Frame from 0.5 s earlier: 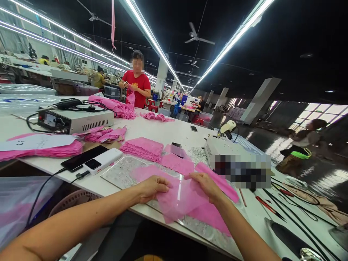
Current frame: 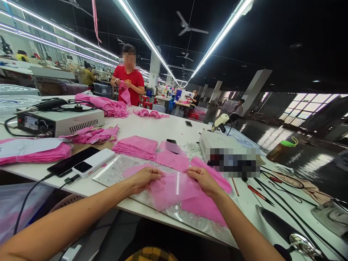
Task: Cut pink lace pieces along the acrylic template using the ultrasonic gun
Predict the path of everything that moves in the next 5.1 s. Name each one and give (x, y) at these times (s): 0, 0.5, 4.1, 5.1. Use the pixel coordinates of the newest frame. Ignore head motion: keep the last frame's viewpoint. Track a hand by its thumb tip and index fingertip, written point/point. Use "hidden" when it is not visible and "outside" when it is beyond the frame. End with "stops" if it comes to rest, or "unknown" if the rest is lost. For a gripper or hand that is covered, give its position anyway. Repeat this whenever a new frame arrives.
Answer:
sheer pink fabric piece: (173, 188) (175, 187) (213, 192) (213, 192)
black corded ultrasonic cutting gun: hidden hidden (266, 239) (276, 251)
left hand: (165, 178)/(164, 176) (168, 172)/(167, 171) (189, 201)/(197, 199) (191, 201)/(202, 192)
right hand: (186, 173)/(183, 174) (189, 172)/(184, 172) (251, 226)/(248, 227) (248, 230)/(238, 217)

